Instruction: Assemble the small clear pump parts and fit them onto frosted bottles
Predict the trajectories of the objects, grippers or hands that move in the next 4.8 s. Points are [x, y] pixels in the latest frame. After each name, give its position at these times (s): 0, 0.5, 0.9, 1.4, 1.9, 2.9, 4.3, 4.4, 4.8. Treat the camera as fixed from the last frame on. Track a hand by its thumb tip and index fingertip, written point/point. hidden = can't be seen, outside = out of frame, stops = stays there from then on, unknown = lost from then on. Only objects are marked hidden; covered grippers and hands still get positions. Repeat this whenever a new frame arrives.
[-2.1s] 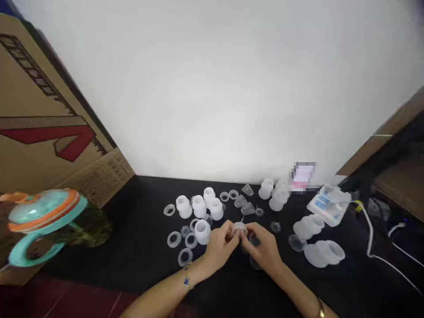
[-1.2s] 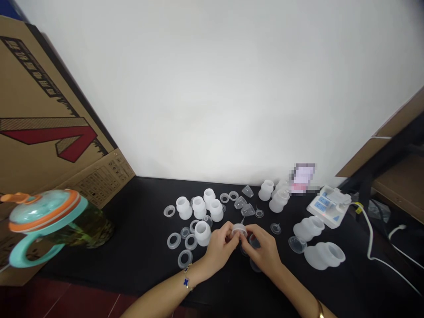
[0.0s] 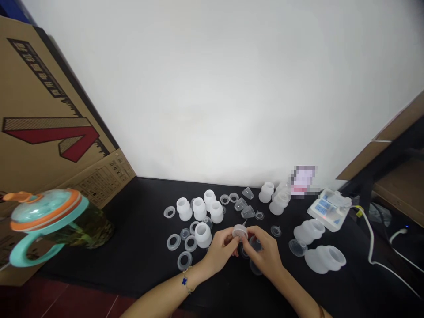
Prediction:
left hand: [243, 236]/[243, 243] [241, 235]/[243, 245] [239, 236]/[243, 246] [242, 235]/[239, 250] [245, 237]/[240, 229] [240, 232]/[242, 229] [241, 232]/[242, 232] stops
right hand: [245, 236]/[243, 237] [244, 237]/[243, 238] [244, 238]/[241, 239] [244, 237]/[241, 232] [247, 233]/[242, 225] [244, 233]/[239, 225] [244, 234]/[240, 234] stops

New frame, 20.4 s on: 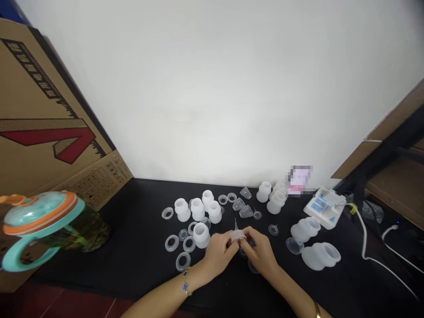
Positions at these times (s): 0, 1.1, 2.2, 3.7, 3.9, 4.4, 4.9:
left hand: [236, 239]/[237, 250] [236, 239]/[234, 251] [235, 234]/[230, 243] [237, 236]/[234, 249] stops
right hand: [241, 238]/[239, 242] [240, 237]/[235, 236] [239, 235]/[236, 233] [238, 234]/[236, 238] stops

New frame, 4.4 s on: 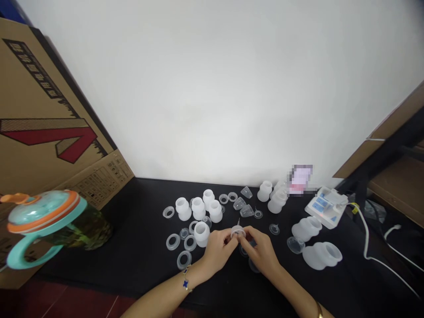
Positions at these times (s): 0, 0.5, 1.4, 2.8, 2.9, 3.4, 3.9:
left hand: [237, 234]/[234, 248] [237, 234]/[233, 249] [237, 235]/[232, 250] [237, 233]/[236, 246] [237, 232]/[236, 245] [235, 232]/[235, 242] [235, 231]/[232, 237]
right hand: [239, 233]/[238, 240] [240, 233]/[239, 240] [240, 234]/[241, 242] [240, 234]/[241, 241] [240, 234]/[239, 240] [238, 235]/[235, 231] [239, 235]/[236, 235]

